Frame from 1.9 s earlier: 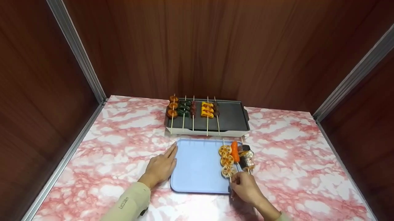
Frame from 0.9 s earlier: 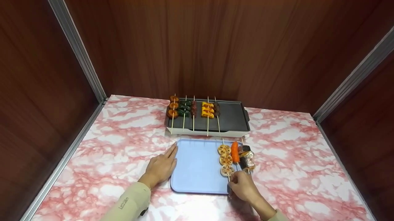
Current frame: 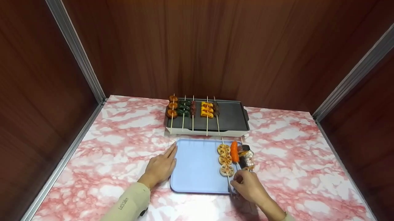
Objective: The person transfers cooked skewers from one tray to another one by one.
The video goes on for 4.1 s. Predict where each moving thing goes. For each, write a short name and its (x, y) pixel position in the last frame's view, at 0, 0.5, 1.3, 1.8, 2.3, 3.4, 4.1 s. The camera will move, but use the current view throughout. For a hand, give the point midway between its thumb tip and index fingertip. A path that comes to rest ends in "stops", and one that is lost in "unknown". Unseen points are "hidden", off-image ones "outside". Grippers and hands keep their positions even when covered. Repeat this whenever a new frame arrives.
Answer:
dark brown meat skewer: (216, 109) (216, 109) (216, 109) (216, 109) (216, 109) (242, 111) (248, 126)
right hand: (235, 180) (250, 168) (250, 126) (232, 122) (220, 123) (248, 129) (253, 150)

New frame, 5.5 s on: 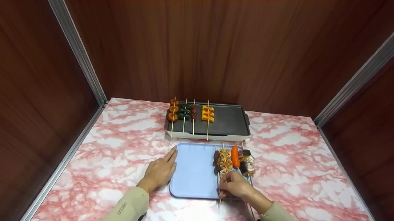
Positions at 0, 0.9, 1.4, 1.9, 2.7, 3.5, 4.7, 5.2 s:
left hand: (180, 154) (180, 154) (180, 155) (180, 155) (188, 152) (214, 125) (211, 125) (210, 126)
right hand: (222, 184) (227, 179) (255, 175) (256, 181) stops

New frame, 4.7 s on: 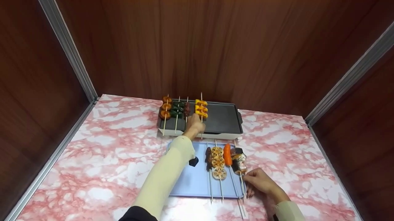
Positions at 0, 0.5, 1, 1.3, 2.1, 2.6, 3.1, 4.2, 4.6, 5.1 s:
yellow chunk skewer: (201, 109) (204, 108) (205, 116) (204, 125) (203, 154) (201, 157) stops
left hand: (204, 123) (203, 124) (206, 135) (205, 145) (205, 177) (204, 178) (208, 179) (206, 178) (199, 156) (192, 121)

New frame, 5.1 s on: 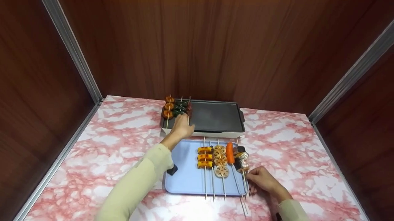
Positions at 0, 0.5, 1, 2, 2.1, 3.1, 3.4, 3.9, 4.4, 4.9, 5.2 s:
red meat skewer: (189, 109) (190, 109) (190, 109) (195, 107) (196, 109) (196, 122) (196, 131) (197, 140) (196, 150) (193, 156) (195, 157)
left hand: (194, 120) (191, 119) (193, 121) (198, 121) (198, 124) (198, 139) (198, 148) (200, 159) (200, 170) (198, 174) (199, 174)

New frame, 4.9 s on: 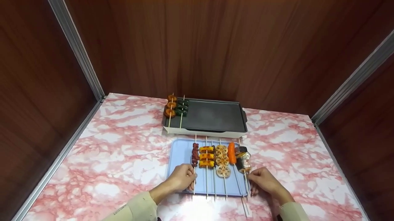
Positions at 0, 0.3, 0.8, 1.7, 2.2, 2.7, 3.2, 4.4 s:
left hand: (200, 174) (201, 174) (200, 175) (185, 129) (186, 113) (186, 115) (184, 117) (190, 124)

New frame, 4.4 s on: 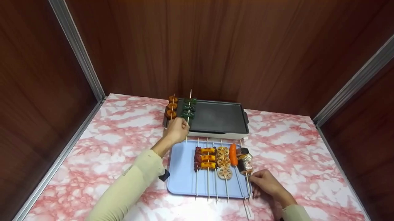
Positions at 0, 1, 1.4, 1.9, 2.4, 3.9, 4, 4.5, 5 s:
green pepper skewer: (189, 109) (190, 142) (192, 152) (189, 153) (190, 155) stops
left hand: (191, 126) (190, 163) (192, 173) (190, 174) (191, 175) (169, 120) (170, 119) (173, 120) (175, 122)

